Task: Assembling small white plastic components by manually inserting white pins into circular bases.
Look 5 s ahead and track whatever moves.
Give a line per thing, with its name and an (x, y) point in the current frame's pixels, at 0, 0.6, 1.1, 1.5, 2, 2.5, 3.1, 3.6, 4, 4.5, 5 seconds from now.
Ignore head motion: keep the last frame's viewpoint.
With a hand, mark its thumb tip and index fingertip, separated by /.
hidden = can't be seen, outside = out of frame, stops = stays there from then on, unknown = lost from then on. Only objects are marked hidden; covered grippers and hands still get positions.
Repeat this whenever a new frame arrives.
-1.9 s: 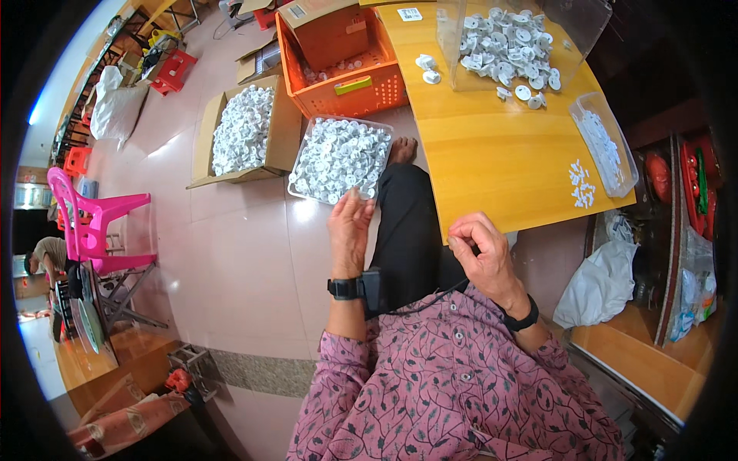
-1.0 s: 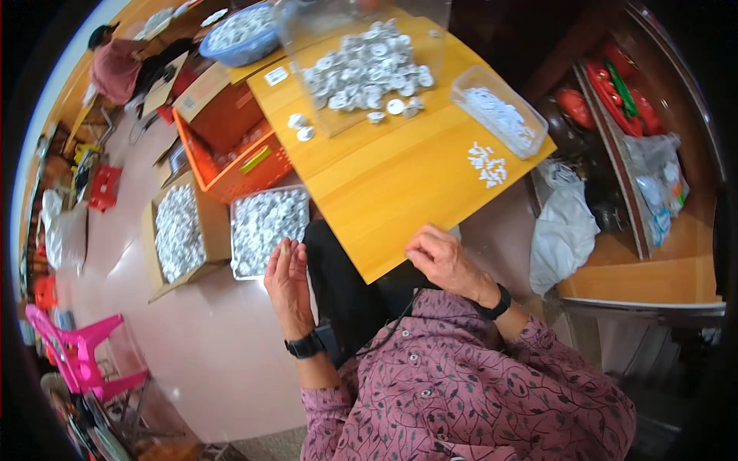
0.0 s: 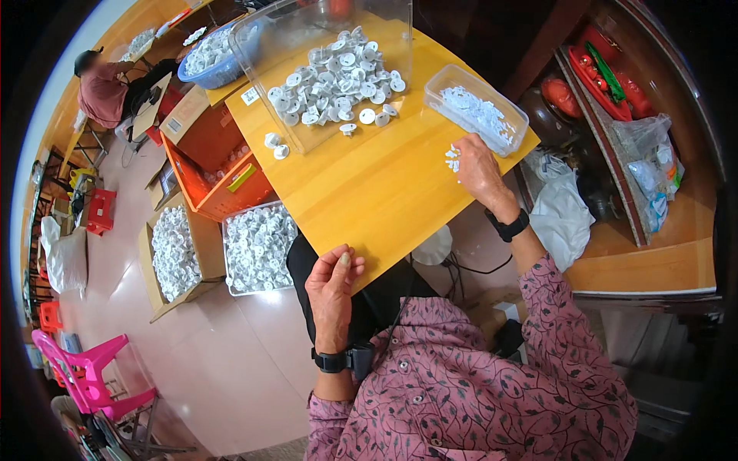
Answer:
bunch of white round plastic bases: hidden hidden hidden hidden (342, 113) (360, 169) (374, 183) stops
white round plastic base: hidden hidden hidden hidden hidden hidden (361, 197) (361, 197) (361, 192) (381, 218) (381, 227)
left hand: (343, 257)/(346, 248) (343, 256)/(345, 248) (345, 257)/(348, 248) (347, 257)/(350, 249) (347, 255)/(351, 247) (347, 255)/(349, 247) (348, 255)/(350, 247) (378, 230)/(373, 221) (381, 209)/(377, 196) (382, 226)/(377, 218) (372, 237)/(366, 227)
right hand: (463, 156)/(456, 145) (456, 163)/(450, 158) (354, 137)/(357, 103) (332, 138)/(324, 104) (335, 138)/(332, 122) (363, 188)/(360, 170) (451, 184)/(449, 176) (459, 191)/(453, 182) (476, 199)/(473, 190) (471, 206)/(464, 194) (467, 212)/(459, 199)

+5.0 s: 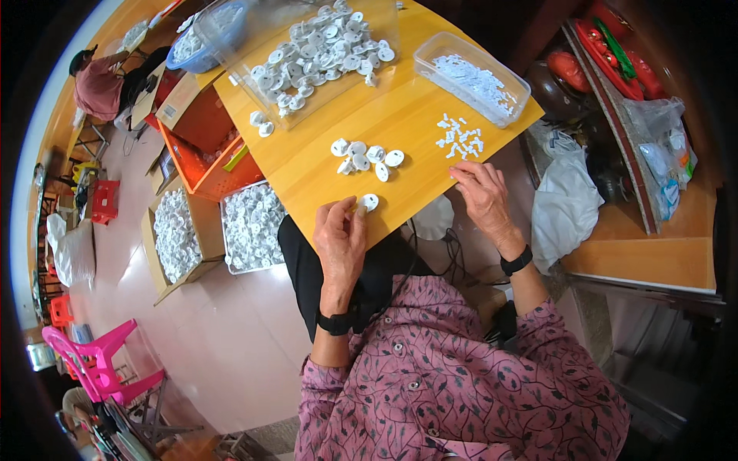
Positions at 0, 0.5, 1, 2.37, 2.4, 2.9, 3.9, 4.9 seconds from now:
white round plastic base: (369, 202) (370, 202) (370, 202) (372, 201) (373, 201) (374, 211) (378, 229) (376, 234)
small white plastic pin: (452, 175) (429, 200) (402, 229) (396, 227) (397, 226) (400, 219) (388, 227) (384, 234)
left hand: (360, 212)/(353, 202) (363, 215)/(357, 208) (399, 230)/(398, 232) (372, 209)/(362, 196) (374, 207)/(363, 193) (381, 219)/(370, 201) (386, 246)/(371, 214) (385, 248)/(375, 218)
right hand: (463, 186)/(454, 172) (454, 190)/(458, 186) (407, 236)/(410, 228) (403, 227)/(405, 226) (404, 226)/(405, 226) (406, 219)/(403, 214) (394, 230)/(397, 226) (392, 234)/(392, 228)

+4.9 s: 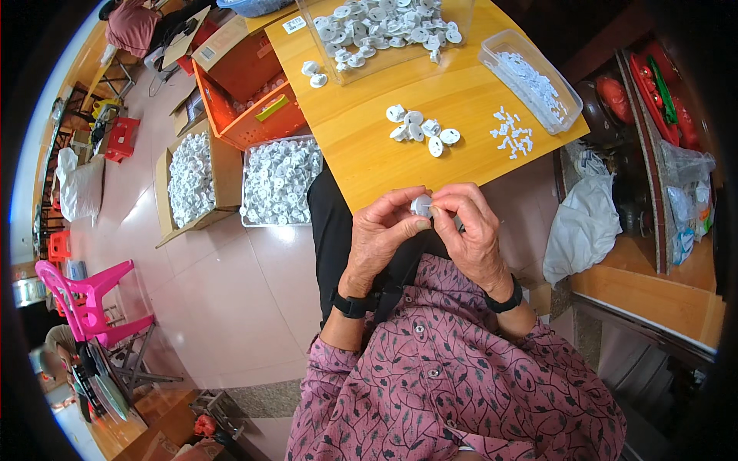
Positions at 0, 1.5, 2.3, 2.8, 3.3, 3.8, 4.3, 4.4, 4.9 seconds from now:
white round plastic base: (422, 206) (383, 217) (364, 224) (342, 230) hidden hidden hidden hidden hidden
left hand: (426, 223)/(421, 191) (392, 229)/(387, 202) (373, 239)/(365, 211) (347, 241)/(341, 218) (292, 219)/(295, 219) (281, 221)/(284, 221) (288, 224)/(289, 224) (283, 215)/(285, 213) (343, 202)/(349, 193)
right hand: (438, 209)/(440, 203) (396, 217)/(398, 215) (377, 223)/(376, 220) (354, 231)/(355, 228) (366, 241)/(367, 238) (385, 232)/(386, 229) (407, 234)/(410, 233) (430, 220)/(433, 220) (445, 152)/(450, 141)

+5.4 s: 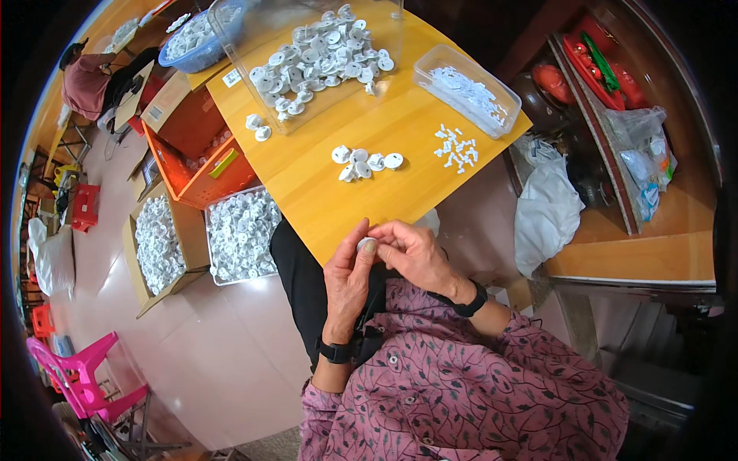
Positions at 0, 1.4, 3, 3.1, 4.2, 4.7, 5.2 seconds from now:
white round plastic base: (367, 245) (364, 250) (345, 261) (345, 261) (363, 251) stops
small white plastic pin: hidden (449, 185) (368, 250) (369, 250) (372, 246) stops
left hand: (369, 246)/(365, 224) (365, 245)/(368, 233) (356, 244)/(366, 248) (357, 244)/(366, 248) (354, 252)/(358, 229) (352, 256)/(353, 233) (357, 257)/(352, 232)
right hand: (376, 244)/(373, 237) (458, 194)/(455, 183) (374, 252)/(375, 250) (374, 252)/(375, 250) (379, 246)/(382, 241) (379, 252)/(383, 245) (378, 253)/(383, 247)

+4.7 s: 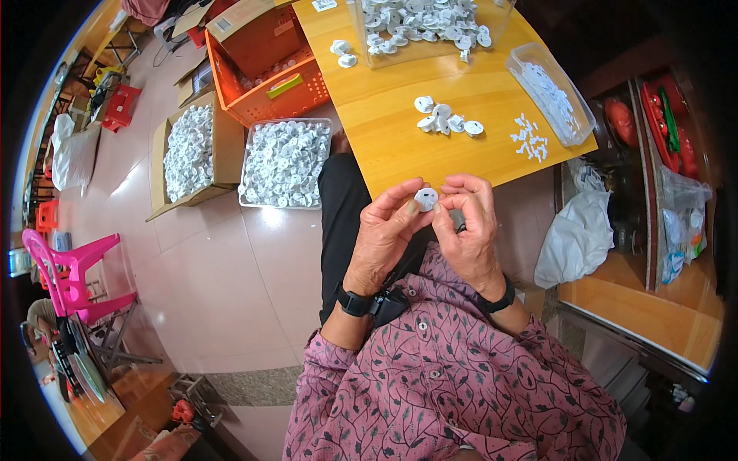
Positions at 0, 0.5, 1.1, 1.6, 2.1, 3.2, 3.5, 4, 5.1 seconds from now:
white round plastic base: (426, 199) (427, 199) (424, 199) (417, 198) (405, 195) hidden hidden hidden hidden
left hand: (410, 204)/(416, 182) (416, 207)/(416, 181) (421, 212)/(416, 183) (410, 208)/(410, 184) (401, 207)/(398, 184) (276, 206)/(282, 205) (269, 192)/(276, 191) (295, 208)/(289, 204) (297, 200)/(295, 201)
right hand: (438, 208)/(446, 202) (436, 210)/(445, 205) (432, 211)/(440, 207) (428, 208)/(435, 203) (416, 204)/(421, 200) (395, 222)/(400, 218) (398, 222)/(402, 218) (405, 229)/(409, 225) (475, 172)/(479, 166)

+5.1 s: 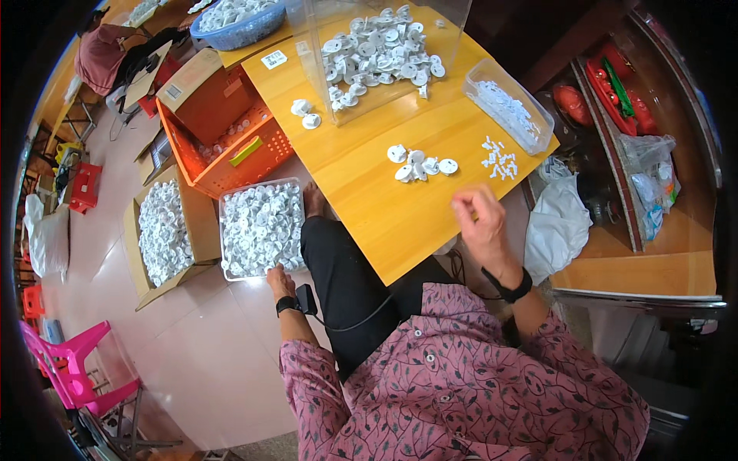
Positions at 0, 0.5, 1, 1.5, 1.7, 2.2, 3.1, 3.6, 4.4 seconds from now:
white round plastic base: (447, 166) (447, 166) (449, 204) (420, 255) (421, 254) (421, 254) (419, 246) (424, 251) (424, 256)
small white plastic pin: hidden hidden hidden hidden hidden (473, 189) (454, 223) (438, 251) (430, 253)
left hand: (278, 265)/(277, 266) (286, 267)/(273, 264) (255, 253)/(258, 243) (417, 257)/(415, 237) (413, 255)/(415, 241) (410, 254)/(416, 244) (408, 253)/(412, 229) (424, 262)/(411, 234) (424, 270)/(412, 235)
right hand: (456, 206)/(458, 200) (454, 174)/(452, 160) (445, 211)/(449, 200) (428, 262)/(428, 245) (472, 213)/(473, 205) (484, 198)/(479, 189) (484, 212)/(481, 208) (447, 246)/(441, 241) (437, 256)/(440, 237)

